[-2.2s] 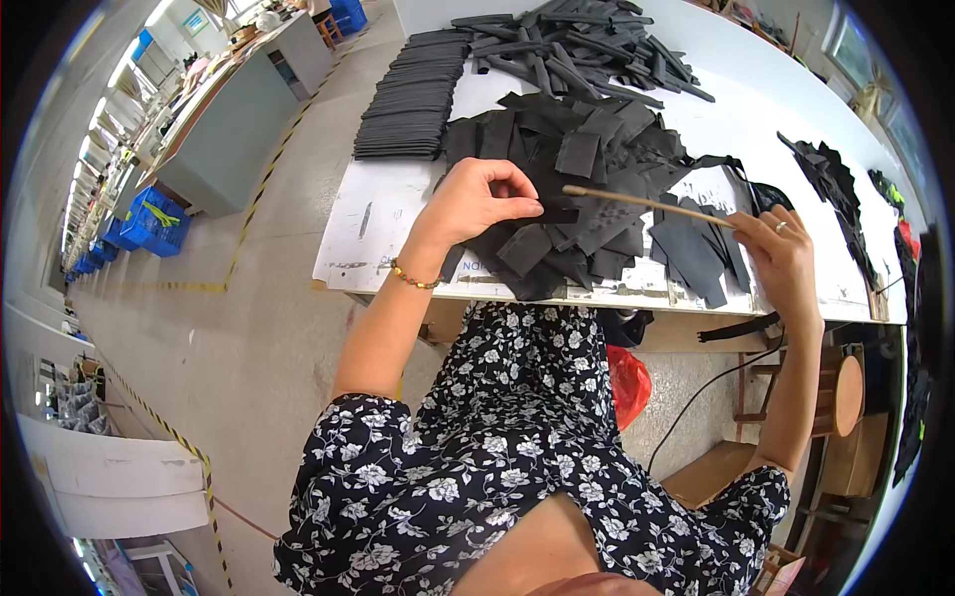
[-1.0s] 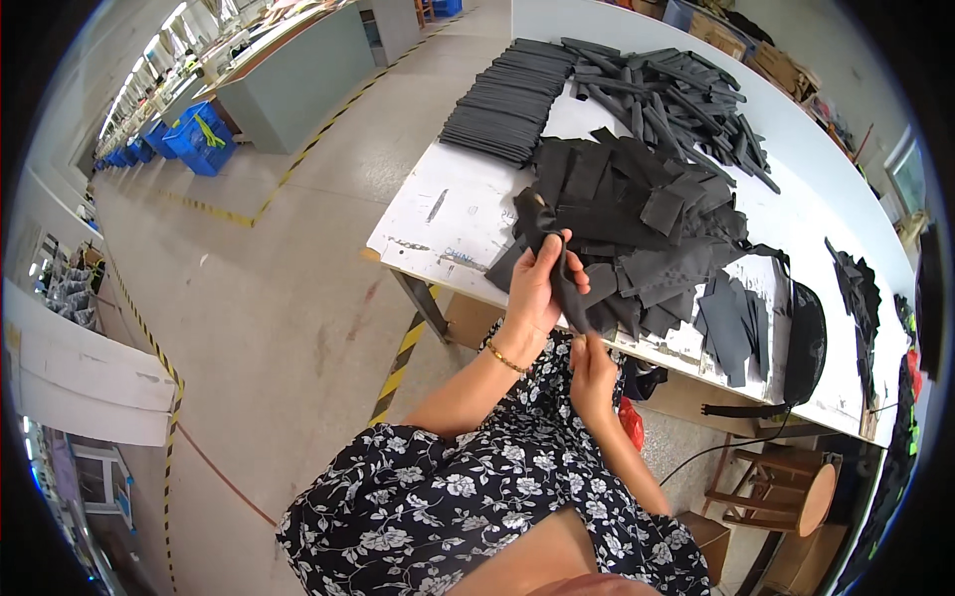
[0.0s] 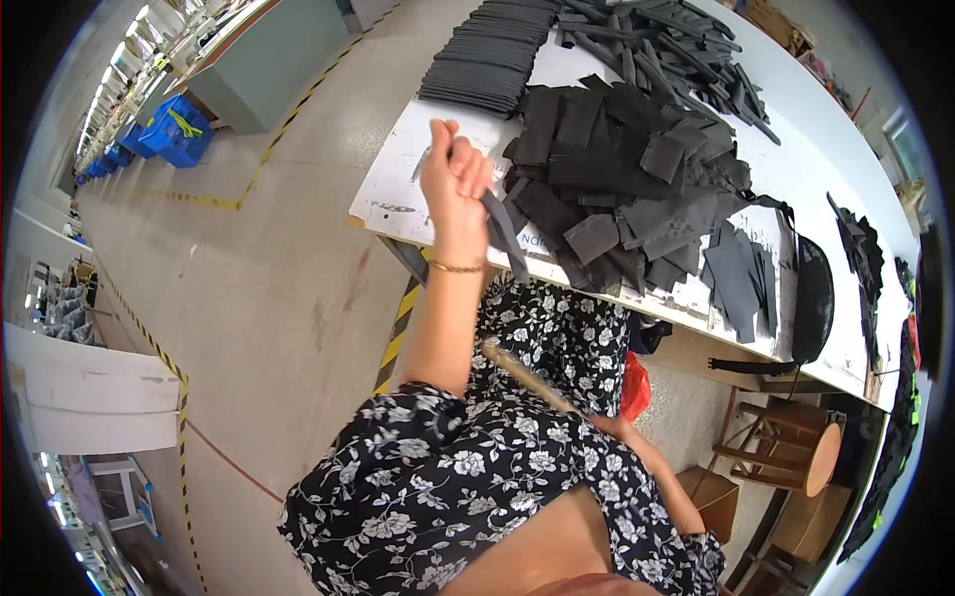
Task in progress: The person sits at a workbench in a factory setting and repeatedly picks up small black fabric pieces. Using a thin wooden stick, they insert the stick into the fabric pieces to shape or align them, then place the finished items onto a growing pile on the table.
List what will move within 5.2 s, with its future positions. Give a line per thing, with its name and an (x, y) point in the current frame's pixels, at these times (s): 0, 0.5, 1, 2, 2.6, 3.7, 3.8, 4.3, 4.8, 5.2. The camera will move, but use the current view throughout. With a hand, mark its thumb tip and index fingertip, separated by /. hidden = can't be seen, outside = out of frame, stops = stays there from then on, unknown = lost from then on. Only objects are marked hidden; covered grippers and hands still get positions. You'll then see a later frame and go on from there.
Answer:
thin wooden stick: (540, 386) (614, 171) (731, 167) (725, 195) (854, 110) (691, 203) (651, 215) (623, 231) (587, 217) (556, 260)
black fabric sleeve: (497, 218) (561, 249) (630, 248) (628, 279) (768, 108) hidden hidden hidden hidden hidden
black fabric sleeve: hidden hidden hidden hidden hidden (593, 91) (547, 51) (553, 157) (587, 213) (546, 233)
left hand: (442, 123)/(470, 134) (465, 140)/(494, 157) (632, 245)/(626, 229) (628, 254)/(623, 277) (585, 300)/(583, 321) (565, 84)/(568, 86) (547, 109)/(549, 114) (555, 148)/(550, 155) (590, 232)/(581, 215) (543, 179)/(553, 194)
right hand: (591, 420)/(592, 418) (602, 291)/(598, 282) (668, 248)/(667, 256) (643, 269)/(646, 261) (810, 96)/(800, 90) (700, 281)/(695, 276) (682, 294)/(682, 281) (663, 304)/(664, 289) (620, 290)/(615, 273) (573, 327)/(573, 316)

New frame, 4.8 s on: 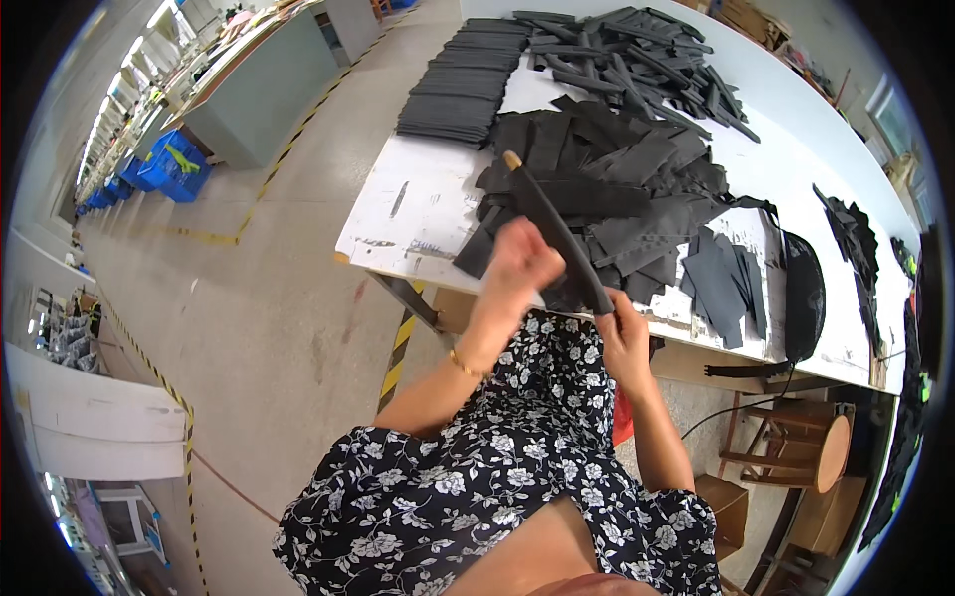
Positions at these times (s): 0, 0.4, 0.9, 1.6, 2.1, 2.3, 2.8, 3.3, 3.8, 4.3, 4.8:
thin wooden stick: (564, 238) (537, 283) (568, 296) (541, 345) (518, 419) (700, 270) (666, 171) (664, 176) (668, 173) (733, 64) (719, 236)
black fabric sleeve: (561, 235) (519, 258) (543, 244) (498, 258) (483, 190) (519, 181) (613, 213) (604, 245) (617, 238) hidden hidden
left hand: (562, 254)/(555, 237) (512, 205)/(524, 219) (467, 204)/(538, 195) (396, 142)/(441, 148) (438, 126)/(467, 135) (493, 118)/(509, 134) (589, 237)/(586, 237) (579, 244)/(587, 255) (566, 247)/(585, 240) (638, 219)/(634, 199) (618, 228)/(616, 212)
right hand: (600, 309)/(595, 293) (556, 349)/(556, 338) (587, 367)/(574, 375) (595, 407)/(585, 423) (587, 447)/(582, 446) (660, 354)/(656, 357) (615, 240)/(617, 235) (608, 257)/(620, 232) (629, 242)/(634, 230) (730, 76)/(731, 73) (776, 290)/(774, 273)

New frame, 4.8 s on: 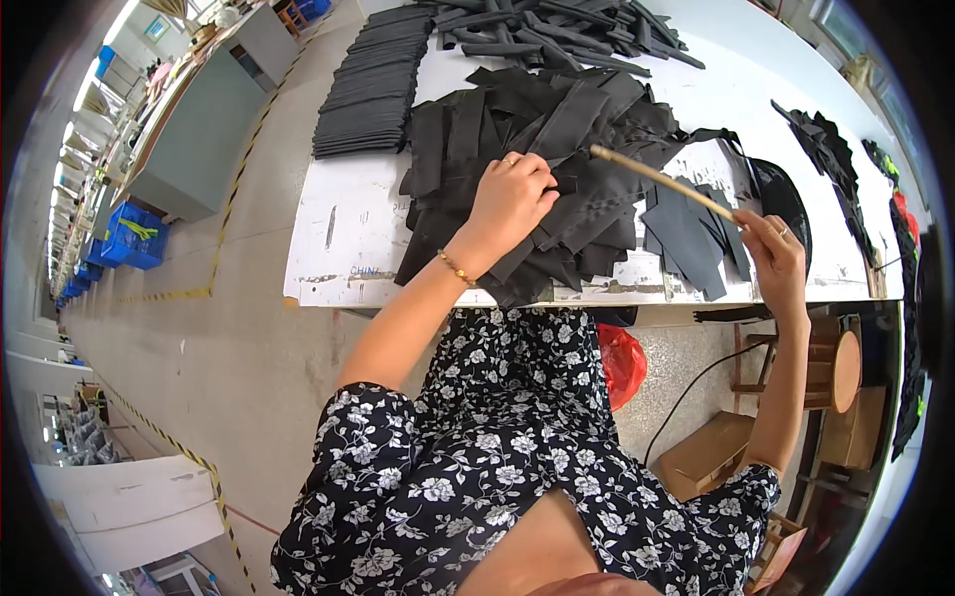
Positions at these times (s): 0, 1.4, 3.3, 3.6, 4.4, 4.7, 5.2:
thin wooden stick: (671, 183) (497, 292) (652, 69) (628, 106) (558, 115) (756, 146) (629, 32)
black fabric sleeve: (555, 173) (442, 248) (615, 239) (559, 255) (541, 262) (531, 317) (594, 152)
left hand: (556, 199)/(550, 183) (418, 206)/(442, 215) (534, 291)/(542, 298) (559, 231)/(552, 223) (533, 218)/(534, 239) (552, 274)/(563, 293) (557, 305)/(557, 324)
right hand: (748, 231)/(742, 212) (532, 350)/(530, 343) (639, 153)/(634, 153) (573, 228)/(579, 218) (557, 242)/(563, 240) (705, 195)/(680, 190) (616, 91)/(616, 106)

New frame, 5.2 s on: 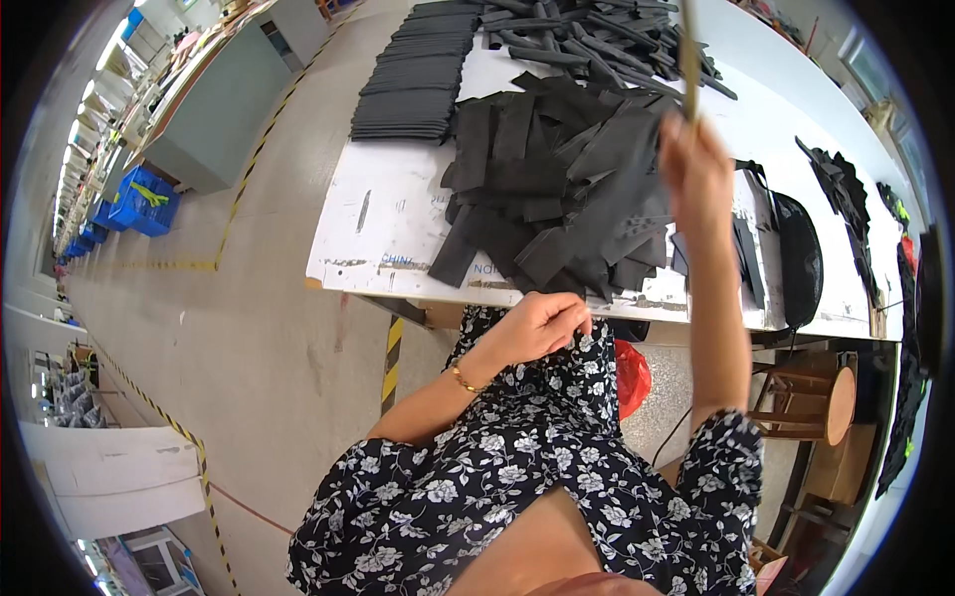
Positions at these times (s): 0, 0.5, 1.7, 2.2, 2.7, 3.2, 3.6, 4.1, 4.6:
thin wooden stick: (689, 63) (706, 124) (577, 205) (525, 282) (542, 291) (547, 263) (590, 322) (663, 223) (582, 109)
black fabric sleeve: hidden (607, 168) (571, 207) (481, 237) (509, 212) (499, 171) (466, 215) (508, 153) (552, 173)
left hand: (586, 314)/(584, 333) (604, 168)/(595, 161) (564, 231)/(561, 224) (489, 197)/(508, 214) (337, 142)/(375, 145) (474, 141)/(519, 159) (390, 116)/(425, 126) (527, 155)/(530, 173) (543, 177)/(540, 164)
right hand: (670, 117)/(667, 131) (725, 215)/(716, 204) (613, 288)/(601, 272) (549, 349)/(543, 340) (577, 370)/(571, 381) (582, 337)/(577, 348) (627, 393)/(621, 398) (659, 304)/(650, 308) (592, 188)/(597, 181)

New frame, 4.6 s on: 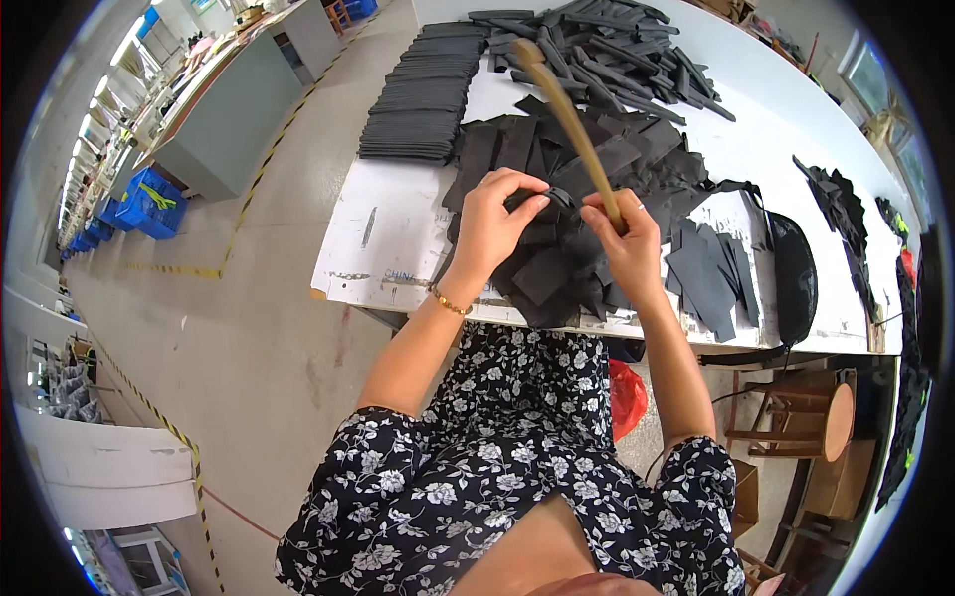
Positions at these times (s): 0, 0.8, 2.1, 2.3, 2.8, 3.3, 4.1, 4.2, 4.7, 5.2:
thin wooden stick: (577, 134) (664, 169) (622, 140) (671, 160) (648, 158) (627, 171) (627, 138) (558, 165) (634, 72) (634, 224)
black fabric sleeve: (549, 197) (576, 267) (592, 270) (593, 276) (588, 319) (559, 321) (529, 298) (539, 309) hidden hidden
left hand: (541, 200)/(537, 188) (551, 259)/(550, 255) (579, 271)/(577, 263) (583, 267)/(578, 259) (569, 238)/(574, 257) (470, 179)/(496, 200) (540, 285)/(546, 288) (556, 290)/(562, 293) (536, 221)/(535, 204) (527, 214)/(524, 205)
right hand: (587, 211)/(592, 204) (625, 254)/(616, 247) (613, 271)/(617, 229) (604, 262)/(612, 251) (600, 264)/(594, 260) (586, 274)/(582, 271) (600, 235)/(595, 215) (561, 276)/(569, 248) (667, 126)/(657, 122) (709, 249)/(702, 230)

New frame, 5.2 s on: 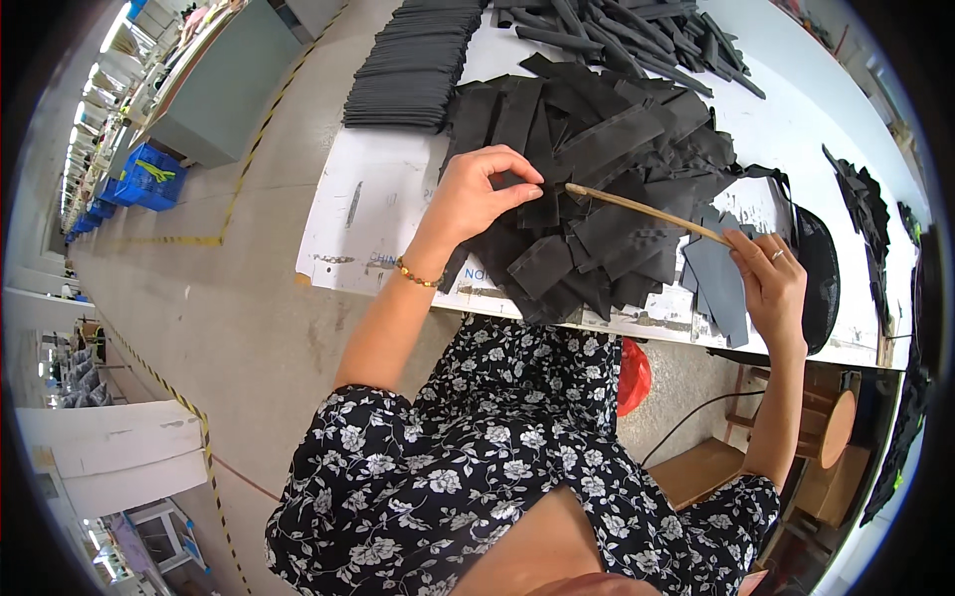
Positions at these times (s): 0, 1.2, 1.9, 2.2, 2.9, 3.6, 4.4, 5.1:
thin wooden stick: (657, 213) (541, 308) (548, 99) (842, 75) (706, 130) outside (561, 231) (500, 214)
black fabric sleeve: (540, 194) (489, 243) (570, 260) (695, 168) (586, 243) (544, 39) stops
black fabric sleeve: (472, 127) (472, 127) (472, 127) (472, 127) (472, 127) (472, 127) (465, 144) (494, 230)
left hand: (534, 193)/(532, 182) (450, 164)/(475, 170) (595, 226)/(594, 189) (613, 384)/(597, 401) (571, 191)/(579, 183) (508, 194)/(512, 207) (480, 135)/(473, 148) (489, 214)/(517, 220)
right hand: (737, 253)/(733, 231) (570, 379)/(569, 376) (587, 212)/(594, 221) (770, 110)/(743, 112) (609, 212)/(612, 223) outside/(718, 4) (622, 311)/(621, 294) (548, 297)/(544, 272)

